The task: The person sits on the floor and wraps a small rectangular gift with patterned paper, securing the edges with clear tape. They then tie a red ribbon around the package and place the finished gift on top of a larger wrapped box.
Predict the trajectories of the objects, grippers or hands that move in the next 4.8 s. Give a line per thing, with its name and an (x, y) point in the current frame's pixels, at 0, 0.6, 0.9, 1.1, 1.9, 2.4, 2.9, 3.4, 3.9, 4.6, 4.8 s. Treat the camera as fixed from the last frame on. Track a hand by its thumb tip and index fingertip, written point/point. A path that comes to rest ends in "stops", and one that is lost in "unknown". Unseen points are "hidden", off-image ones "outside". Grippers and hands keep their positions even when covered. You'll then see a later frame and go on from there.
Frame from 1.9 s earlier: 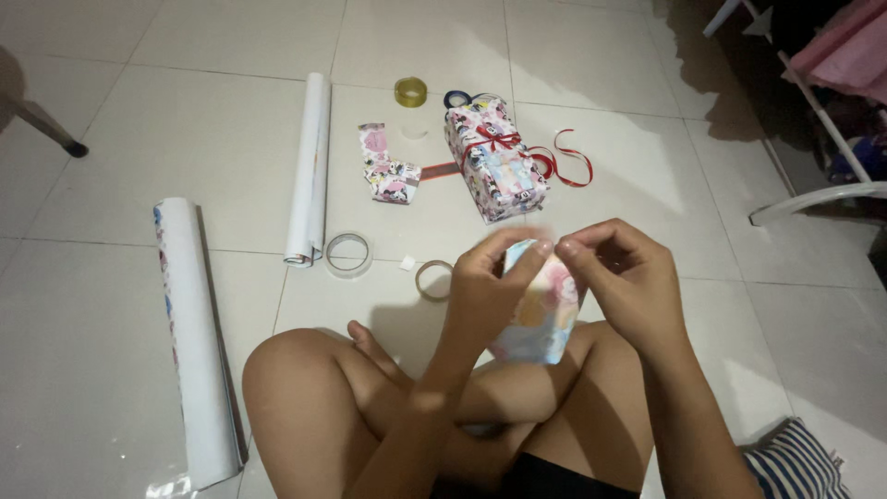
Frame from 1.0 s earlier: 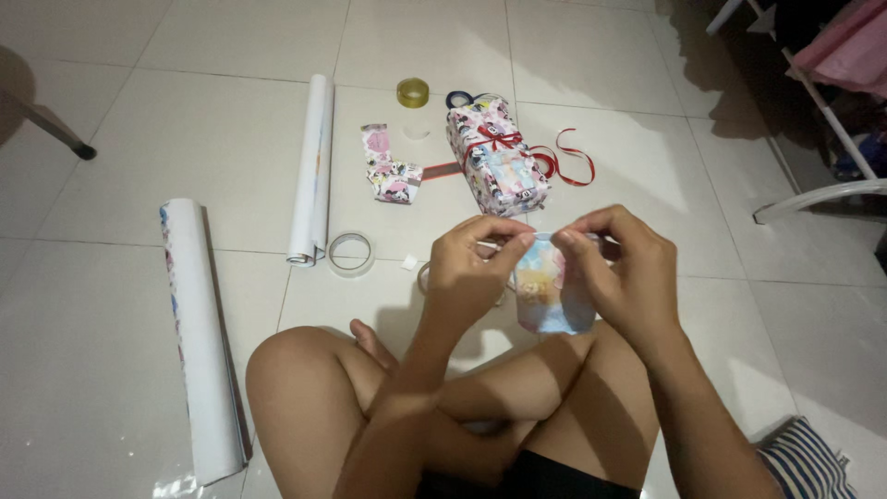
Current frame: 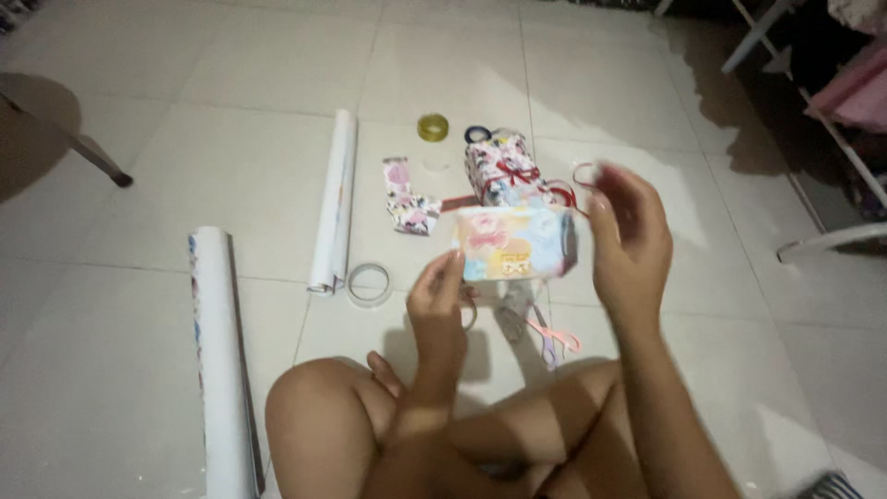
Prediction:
small pastel wrapped gift: (514, 244) (517, 287) (511, 304) (511, 307) (500, 327) (520, 354) (514, 352) (513, 353) (526, 339) stops
left hand: (457, 258)/(466, 254) (461, 290)/(457, 266) (502, 282)/(504, 264) (500, 285)/(501, 265) (490, 280)/(496, 270) (497, 306)/(504, 290) (503, 313)/(506, 295) (504, 293)/(501, 280) (507, 295)/(497, 284) (517, 303)/(518, 282) (515, 300)/(516, 279)
right hand: (584, 203)/(596, 169) (530, 281)/(543, 242) (537, 285)/(529, 259) (541, 278)/(528, 265) (520, 289)/(515, 272) (532, 298)/(526, 292) (532, 311)/(525, 299) (538, 301)/(546, 274) (546, 295)/(556, 279) (552, 295)/(557, 286) (543, 300)/(546, 285)

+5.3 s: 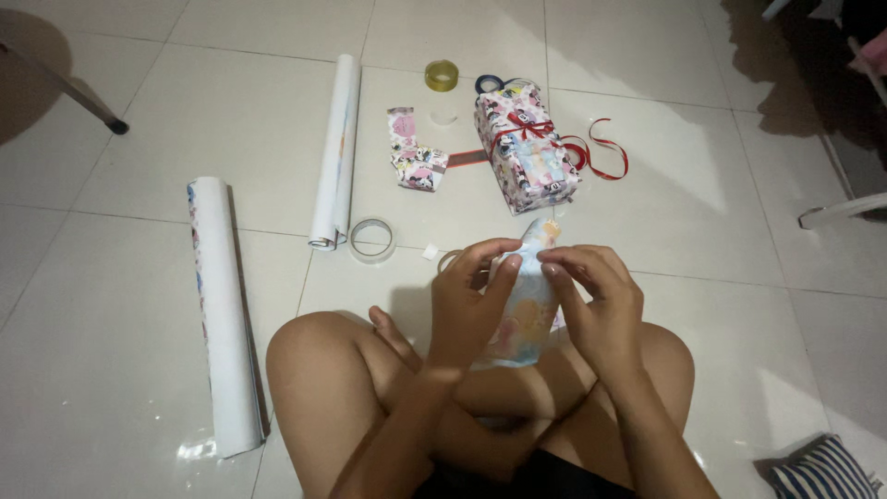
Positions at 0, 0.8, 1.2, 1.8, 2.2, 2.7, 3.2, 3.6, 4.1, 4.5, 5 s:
small pastel wrapped gift: (521, 308) (529, 305) (538, 304) (550, 297) (548, 296) (545, 302) (543, 301) (550, 308) (559, 336) (558, 336) (541, 321)
left hand: (515, 260)/(515, 244) (523, 264)/(526, 251) (539, 266)/(543, 245) (543, 259)/(545, 247) (536, 253)/(536, 237) (534, 256)/(527, 230) (529, 252)/(536, 240) (537, 257)/(542, 242) (527, 276)/(539, 267) (531, 270)/(534, 261) (535, 267)/(533, 257)
right hand: (545, 269)/(544, 253) (559, 276)/(559, 250) (567, 261)/(563, 254) (575, 258)/(571, 259) (580, 257)/(593, 231) (575, 260)/(572, 245) (580, 260)/(578, 246) (579, 263)/(574, 248) (578, 271)/(570, 264) (573, 271)/(566, 266) (561, 268)/(551, 262)

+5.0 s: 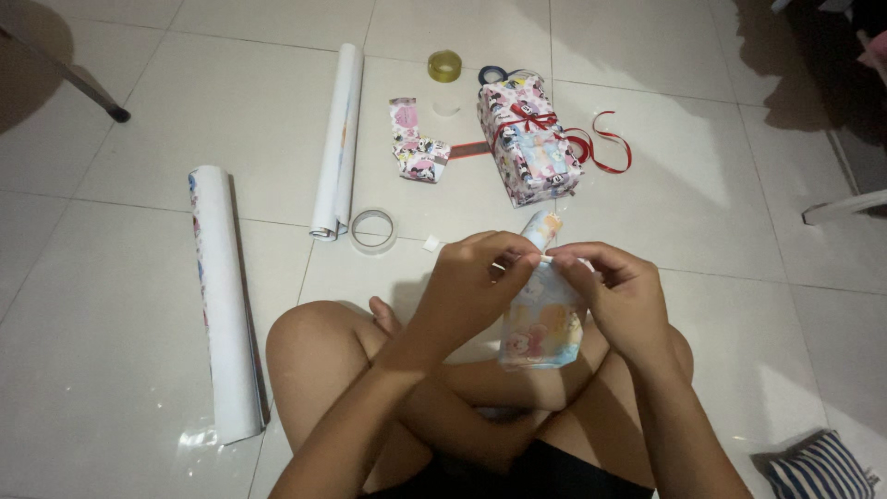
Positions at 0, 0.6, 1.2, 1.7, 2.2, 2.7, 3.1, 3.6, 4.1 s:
left hand: (537, 258)/(535, 249) (536, 249)/(537, 238) (526, 250)/(535, 241) (525, 261)/(536, 248) (524, 263)/(533, 254) (523, 262)/(528, 255) (523, 265)/(534, 242) (528, 280)/(542, 259) (524, 275)/(531, 266)
right hand: (563, 260)/(553, 255) (568, 251)/(560, 239) (573, 265)/(568, 244) (569, 268)/(564, 252) (564, 269)/(560, 254) (563, 263)/(555, 248) (565, 272)/(558, 247) (566, 278)/(557, 254) (565, 285)/(558, 270)

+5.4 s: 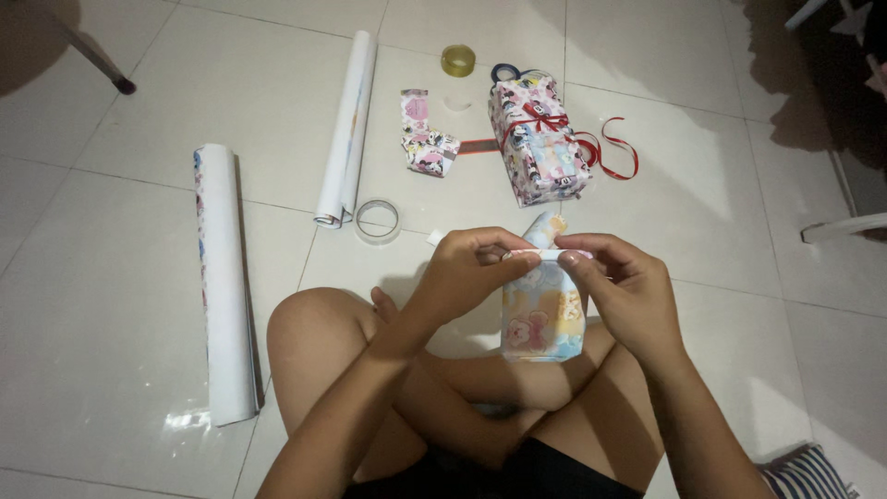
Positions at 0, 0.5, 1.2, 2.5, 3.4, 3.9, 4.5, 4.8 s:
small pastel wrapped gift: (543, 306) (540, 296) (530, 269) (456, 300) stops
pink and purple scissors: hidden hidden (563, 292) (563, 292) (574, 257) (555, 258) (528, 259) (535, 249)
curled pastel wrapping paper scrap: (545, 230) (545, 230) (545, 230) (545, 230) (545, 230) (545, 230) (548, 215) (558, 201)
left hand: (531, 262)/(534, 256) (533, 255)/(533, 250) (521, 222)/(526, 223) (453, 259)/(456, 258) (490, 261)/(499, 258) (500, 263)/(501, 263) (504, 263)/(505, 263) (510, 255)/(511, 255)
right hand: (565, 261)/(558, 245) (551, 255)/(546, 250) (558, 222)/(543, 224) (527, 277)/(532, 278) (565, 276)/(571, 271) (548, 275)/(552, 275) (528, 276)/(537, 263) (527, 265)/(534, 253)

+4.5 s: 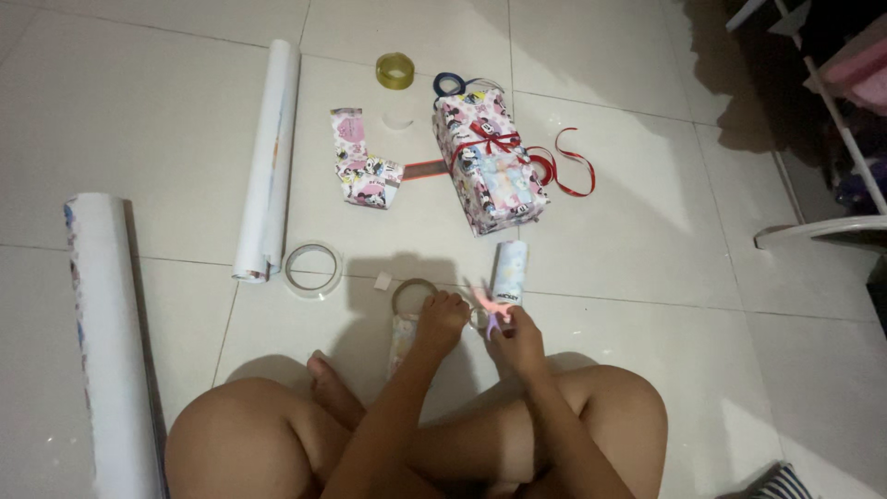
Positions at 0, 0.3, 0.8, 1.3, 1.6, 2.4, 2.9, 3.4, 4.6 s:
pink and purple scissors: (491, 308) (498, 299) (556, 275) (591, 271) (583, 272) (603, 303) (599, 274) (579, 385) (549, 308)
small clear tape roll: (478, 317) (484, 315) (504, 294) (539, 297) (546, 316) (522, 293) (524, 302) (540, 313) (489, 266)
curled pastel wrapping paper scrap: (509, 272) (520, 267) (536, 283) stops
left hand: (465, 313)/(466, 312) (471, 305)/(472, 304) (489, 308)/(487, 300) (486, 329)/(490, 322) (491, 368)/(515, 325) (491, 380)/(515, 303) (502, 394)/(524, 303) (497, 408)/(552, 303) (475, 330)/(484, 263)
right hand: (492, 328)/(501, 312) (490, 319)/(496, 302) (530, 291)/(526, 283) (567, 286)/(559, 275) (573, 295)/(557, 285) (601, 293)/(580, 293) (581, 288)/(564, 295) (601, 444)/(581, 423) (544, 347)/(538, 320)

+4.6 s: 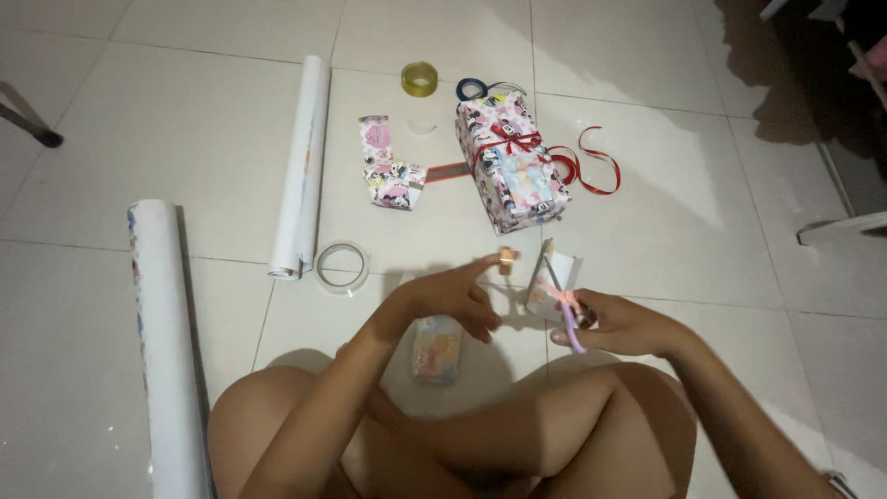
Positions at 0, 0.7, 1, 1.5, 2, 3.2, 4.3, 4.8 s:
small pastel wrapped gift: (438, 348) (438, 348) (438, 348) (438, 348) (437, 352) (564, 341) (551, 345) (549, 349)
pink and purple scissors: (565, 301) (508, 327) (514, 337) (514, 337) (514, 337) hidden hidden hidden
left hand: (492, 321)/(502, 258) (494, 290)/(486, 261) (493, 307)/(504, 272) (445, 308)/(475, 292) (435, 335)/(412, 304) (557, 335)/(550, 300) (528, 334)/(527, 308) (522, 330)/(524, 314)
right hand: (560, 338)/(556, 314) (510, 323)/(521, 320) (523, 289)/(513, 256) (513, 299)/(511, 295) (509, 323)/(505, 321) (604, 318)/(620, 319) (556, 326)/(572, 330) (549, 328)/(566, 332)

